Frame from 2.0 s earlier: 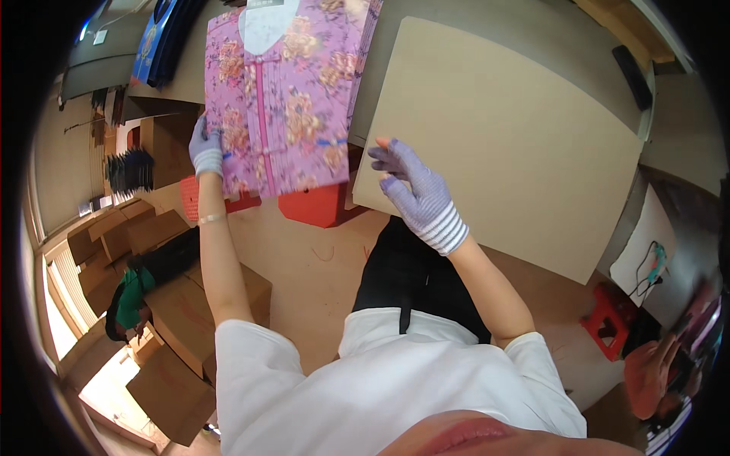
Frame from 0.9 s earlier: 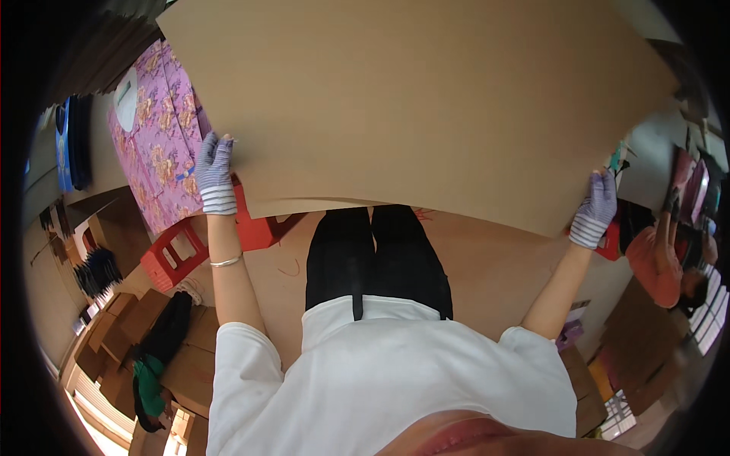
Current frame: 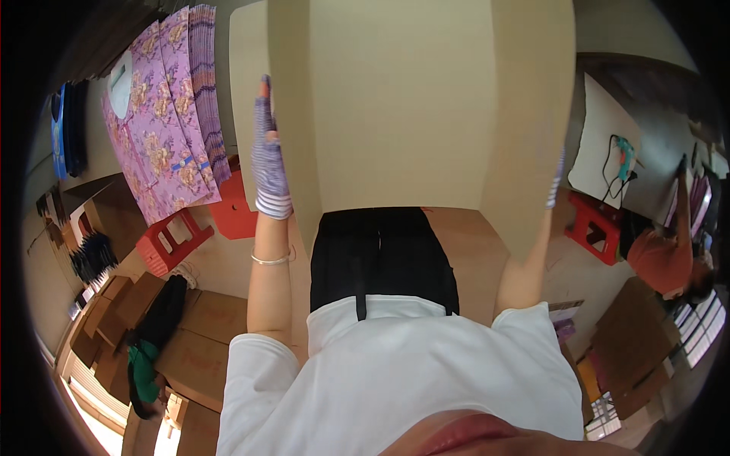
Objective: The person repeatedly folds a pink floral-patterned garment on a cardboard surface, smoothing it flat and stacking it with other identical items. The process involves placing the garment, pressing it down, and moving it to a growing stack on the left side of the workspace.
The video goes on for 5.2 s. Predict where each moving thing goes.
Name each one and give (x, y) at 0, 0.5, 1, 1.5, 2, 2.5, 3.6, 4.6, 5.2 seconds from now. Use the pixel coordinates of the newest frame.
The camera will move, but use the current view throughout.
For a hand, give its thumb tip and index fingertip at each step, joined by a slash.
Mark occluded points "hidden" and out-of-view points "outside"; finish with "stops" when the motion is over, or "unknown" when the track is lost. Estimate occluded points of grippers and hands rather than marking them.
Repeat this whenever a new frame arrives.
pink floral paper garment: (401, 103) (401, 108) (400, 127) (407, 136) (409, 137) (407, 135) (392, 59) (413, 95) (404, 83)
left hand: (289, 126)/(281, 85) (355, 124)/(331, 79) (271, 76)/(255, 40) (412, 109)/(407, 66) (392, 148)/(393, 104) unknown
right hand: (546, 117)/(543, 90) (492, 129)/(507, 97) (581, 121)/(596, 99) (410, 141)/(418, 131) (412, 136)/(420, 122) (413, 138)/(422, 123) (413, 173)/(430, 135) (600, 121)/(595, 111) (442, 61)/(466, 32)

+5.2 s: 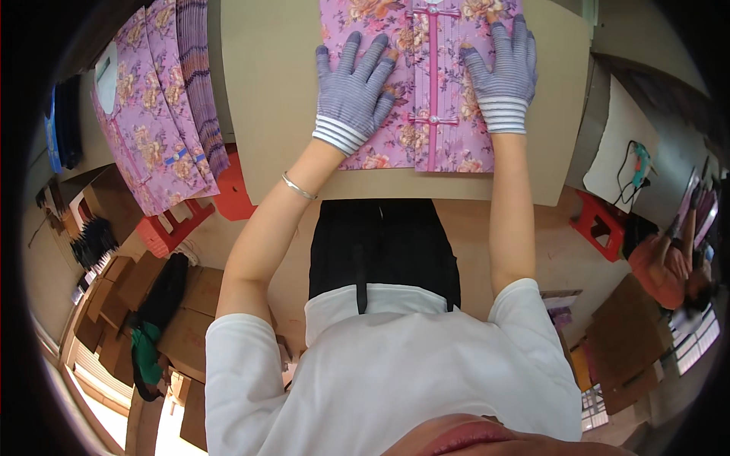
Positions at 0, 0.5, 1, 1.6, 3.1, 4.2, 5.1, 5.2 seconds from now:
pink floral paper garment: (424, 74) (425, 85) (425, 94) (419, 97) (420, 83) (429, 70) (441, 102) (433, 109)
left hand: (387, 91)/(392, 54) (391, 100)/(400, 61) (397, 109)/(422, 77) (386, 135)/(413, 110) (386, 7)/outside (404, 37)/(417, 20) (414, 110)/(434, 82) (415, 131)/(434, 103)
right hand: (464, 48)/(492, 20) (464, 50)/(484, 24) (461, 54)/(481, 27) (450, 102)/(466, 79) (448, 47)/(467, 24) outside (469, 197)/(464, 187) (484, 172)/(475, 170)

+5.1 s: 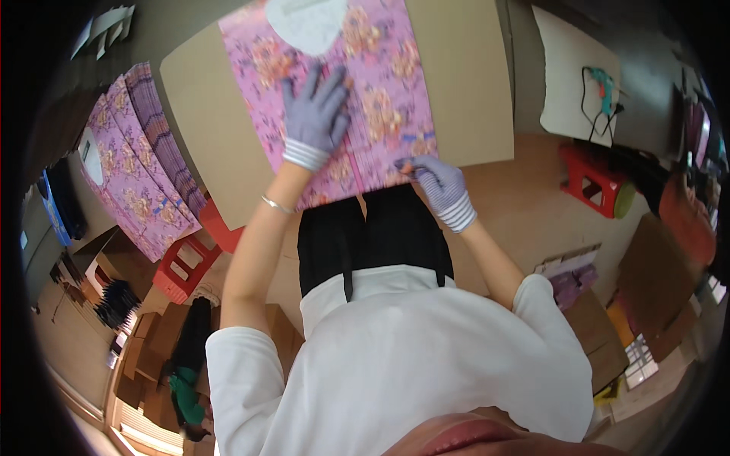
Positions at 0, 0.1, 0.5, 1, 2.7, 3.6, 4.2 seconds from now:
pink floral paper garment: (340, 97) (341, 105) (342, 104) (313, 109) (131, 195) stops
pink floral paper garment: hidden hidden hidden (438, 48) (359, 83) (330, 113) (337, 114)
left hand: (340, 110)/(348, 80) (347, 128)/(354, 98) (346, 132)/(355, 103) (271, 199)/(254, 186) (232, 157)/(203, 147) (308, 123)/(281, 91) (317, 118)/(276, 89)
right hand: (415, 173)/(407, 166) (424, 145)/(415, 146) outside (420, 140)/(420, 132) (588, 131)/(592, 118) (361, 96)/(364, 65) (380, 97)/(395, 58)

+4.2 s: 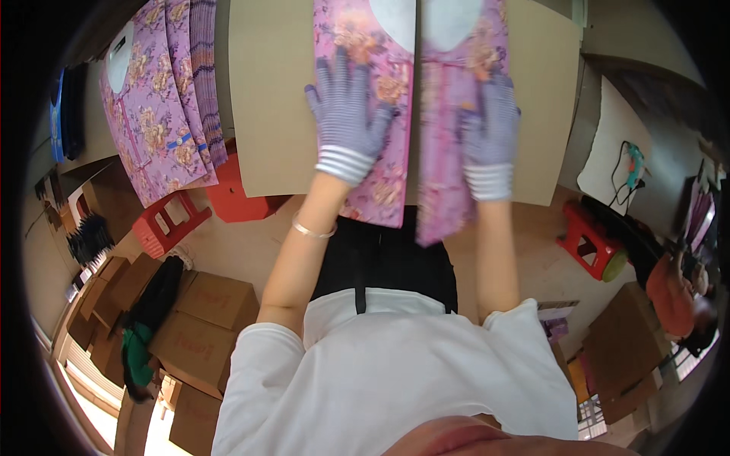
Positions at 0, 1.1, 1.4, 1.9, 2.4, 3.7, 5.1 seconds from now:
pink floral paper garment: (413, 108) (413, 118) (413, 122) (413, 124) (416, 110) (417, 85) (418, 79)
left hand: (389, 104)/(357, 59) (406, 97)/(401, 57) (396, 132)/(396, 89) (397, 136)/(397, 90) (395, 136)/(397, 95) (393, 186)/(404, 144) (382, 91)/(380, 58)
right hand: (463, 108)/(487, 77) (404, 132)/(413, 119) (407, 130)/(417, 112) (408, 129)/(419, 112) (412, 159)/(429, 129) (415, 161)/(429, 134) (427, 44)/(449, 15)

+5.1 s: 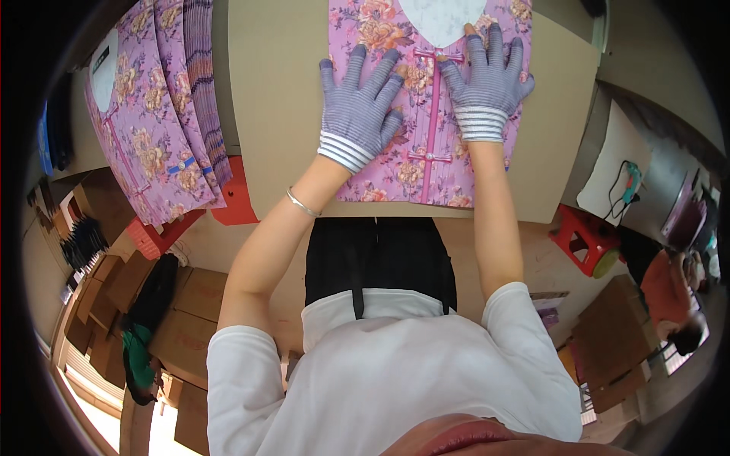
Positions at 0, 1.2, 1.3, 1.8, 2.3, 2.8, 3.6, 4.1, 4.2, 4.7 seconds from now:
pink floral paper garment: (431, 97) (425, 93) (426, 91) (421, 93) (417, 102) (418, 109) (416, 133) (411, 132) (355, 131) (150, 124)
left hand: (394, 109)/(394, 73) (412, 110)/(424, 77) (418, 106)/(432, 74) (414, 105)/(428, 73) (410, 112)/(422, 80) (405, 100)/(419, 70) (396, 155)/(411, 127) (328, 187)/(308, 162) (272, 193)/(246, 174) (124, 167)/(110, 164)
right hand: (442, 59)/(469, 30) (437, 47)/(466, 22) (437, 48)/(466, 22) (441, 63)/(462, 37) (454, 92)/(451, 55) (445, 121)/(448, 81) (491, 35)/outside (490, 170)/(493, 153) (458, 153)/(459, 124) (397, 110)/(389, 85)

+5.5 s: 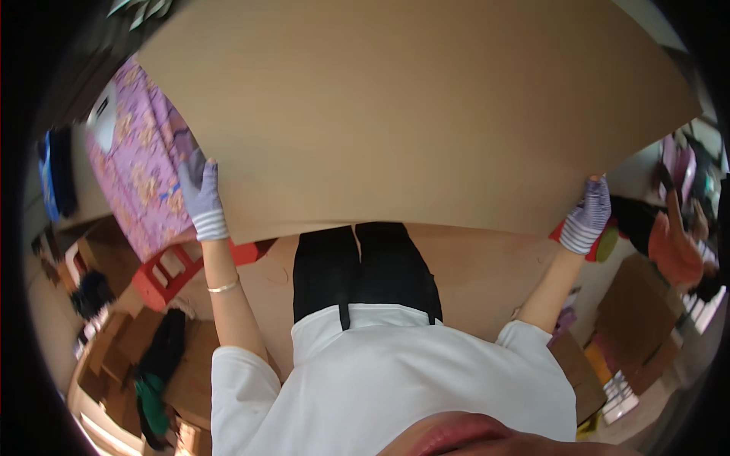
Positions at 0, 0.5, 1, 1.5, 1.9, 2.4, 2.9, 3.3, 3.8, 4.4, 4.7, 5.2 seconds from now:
pink floral paper garment: (405, 114) (358, 165) (338, 152) (324, 153) (322, 165) (356, 164) (349, 175) (347, 177) (332, 138) (307, 69) (304, 101) (310, 138)
left hand: (212, 160)/(193, 152) (305, 174)/(290, 131) (260, 157)/(240, 121) (264, 150)/(260, 127) (236, 133)/(236, 108) (318, 82)/(301, 54) (341, 156)/(330, 120) (345, 157)/(334, 118) (352, 177)/(355, 140) (311, 22)/outside (313, 28)/outside (353, 181)/(352, 144)
right hand: (587, 177)/(585, 169) (476, 143)/(483, 102) (490, 122)/(485, 93) (453, 127)/(449, 99) (528, 127)/(538, 102) (370, 161)/(373, 146) (367, 158)/(373, 147) (369, 158)/(375, 144) (371, 180)/(378, 148) (372, 193)/(383, 159) (375, 187)/(384, 154) (485, 126)/(495, 107)

